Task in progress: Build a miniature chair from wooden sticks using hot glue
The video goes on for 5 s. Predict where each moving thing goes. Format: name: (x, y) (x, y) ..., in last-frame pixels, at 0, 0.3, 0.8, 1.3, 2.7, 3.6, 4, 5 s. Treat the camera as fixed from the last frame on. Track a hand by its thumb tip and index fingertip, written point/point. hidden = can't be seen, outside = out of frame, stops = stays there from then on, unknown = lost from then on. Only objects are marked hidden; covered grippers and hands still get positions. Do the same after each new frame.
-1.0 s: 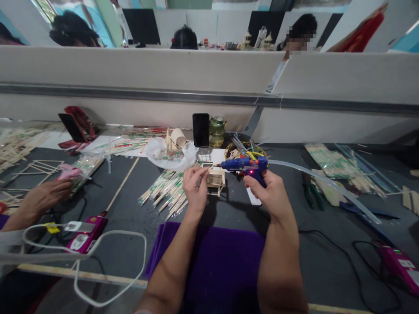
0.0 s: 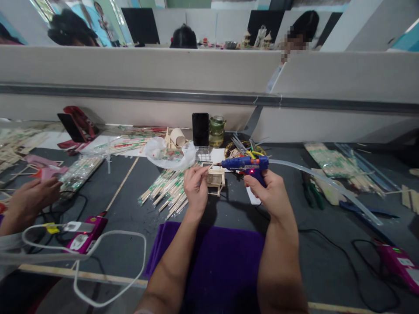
left hand: (205, 172)/(211, 167) (205, 172)/(211, 167) (206, 172)/(212, 170) (203, 168)/(203, 169) (198, 158)/(198, 159) (198, 158)/(198, 159) (200, 156)/(199, 158) (198, 154)/(198, 153)

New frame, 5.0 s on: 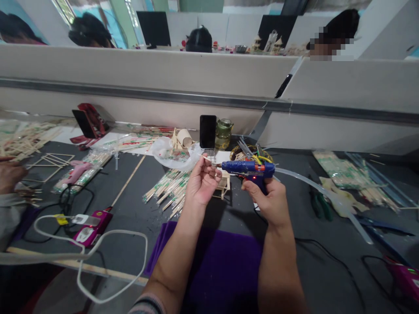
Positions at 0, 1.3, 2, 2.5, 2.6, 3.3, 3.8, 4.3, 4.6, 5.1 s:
blue hot glue gun: (250, 168) (283, 197) stops
short wooden stick: (212, 163) (214, 164) (228, 167) (230, 167) (232, 166) (240, 166) (226, 170) stops
left hand: (205, 156)/(205, 155) (218, 161)/(214, 163) (230, 169)/(232, 168) (231, 171)/(234, 168) (226, 168)/(227, 165) (216, 172)/(214, 166) (221, 179)/(218, 168) stops
right hand: (244, 181)/(243, 183) (275, 185)/(272, 183) (234, 168)/(229, 167) (234, 169)/(231, 168) (238, 168)/(235, 168) (245, 168)/(244, 171) (232, 172)/(230, 174) (228, 174)/(227, 176) stops

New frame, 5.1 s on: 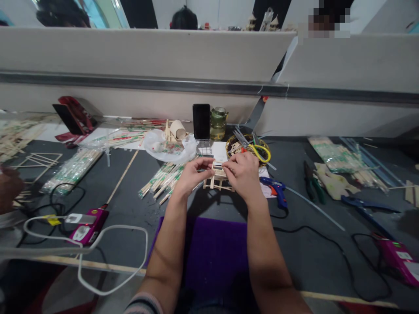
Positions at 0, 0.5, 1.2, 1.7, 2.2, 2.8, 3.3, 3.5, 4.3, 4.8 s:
right hand: (223, 166)/(222, 167) (223, 166)/(222, 167) (223, 165)/(221, 168) (223, 165)/(222, 168) (223, 165)/(221, 168) (229, 163)/(225, 164) (237, 161)/(234, 163) (227, 164)/(225, 166) stops

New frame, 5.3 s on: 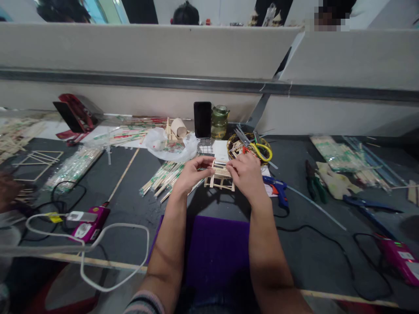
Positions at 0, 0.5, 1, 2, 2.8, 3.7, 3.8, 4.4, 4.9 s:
miniature wooden stick chair: (220, 175) (220, 176) (221, 176) (222, 176) (221, 179) (230, 180) stops
left hand: (216, 172)/(216, 161) (216, 172)/(215, 161) (216, 172)/(215, 161) (216, 172)/(216, 161) (215, 175)/(214, 163) (223, 187)/(215, 167) (224, 187)/(214, 166) (224, 186)/(216, 170) (224, 187)/(219, 177)
right hand: (227, 165)/(226, 168) (228, 164)/(226, 166) (230, 163)/(228, 166) (239, 162)/(236, 162) (239, 195)/(240, 184) (235, 197)/(232, 185) (237, 199)/(234, 187) (248, 184)/(244, 178) (296, 193)/(290, 204)

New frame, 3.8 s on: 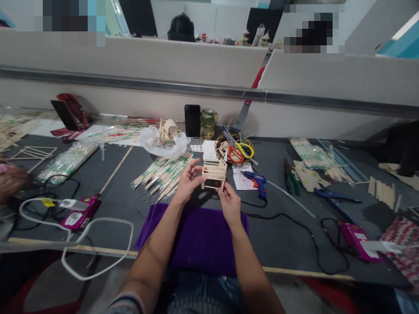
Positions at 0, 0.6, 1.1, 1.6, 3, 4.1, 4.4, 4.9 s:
miniature wooden stick chair: (214, 174) (212, 172) (215, 166) (215, 165) (213, 170) (208, 166) stops
left hand: (207, 177)/(200, 160) (207, 177)/(201, 164) (207, 178)/(204, 170) (208, 179)/(207, 174) (202, 187)/(203, 175) (187, 166)/(187, 165) (176, 138)/(176, 134) (181, 129)/(178, 127)
right hand: (220, 189)/(218, 179) (229, 175)/(226, 171) (267, 181)/(263, 192) (261, 184)/(259, 183) (241, 193)/(238, 189) (234, 193)/(236, 206) (232, 194)/(233, 205) (232, 193)/(232, 207)

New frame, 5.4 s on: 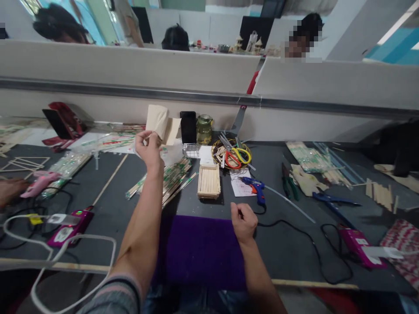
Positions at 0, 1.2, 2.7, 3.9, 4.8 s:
beige tissue paper roll: (157, 122) (202, 191) (182, 190) (186, 193) (191, 209)
left hand: (155, 132)/(150, 134) (204, 194)/(207, 189) (179, 183)/(182, 174) (188, 187)/(194, 179) (199, 215)/(199, 183)
right hand: (234, 204)/(234, 217) (251, 185)/(243, 184) (210, 204)/(205, 215) (248, 188)/(247, 176) (216, 207)/(210, 191)

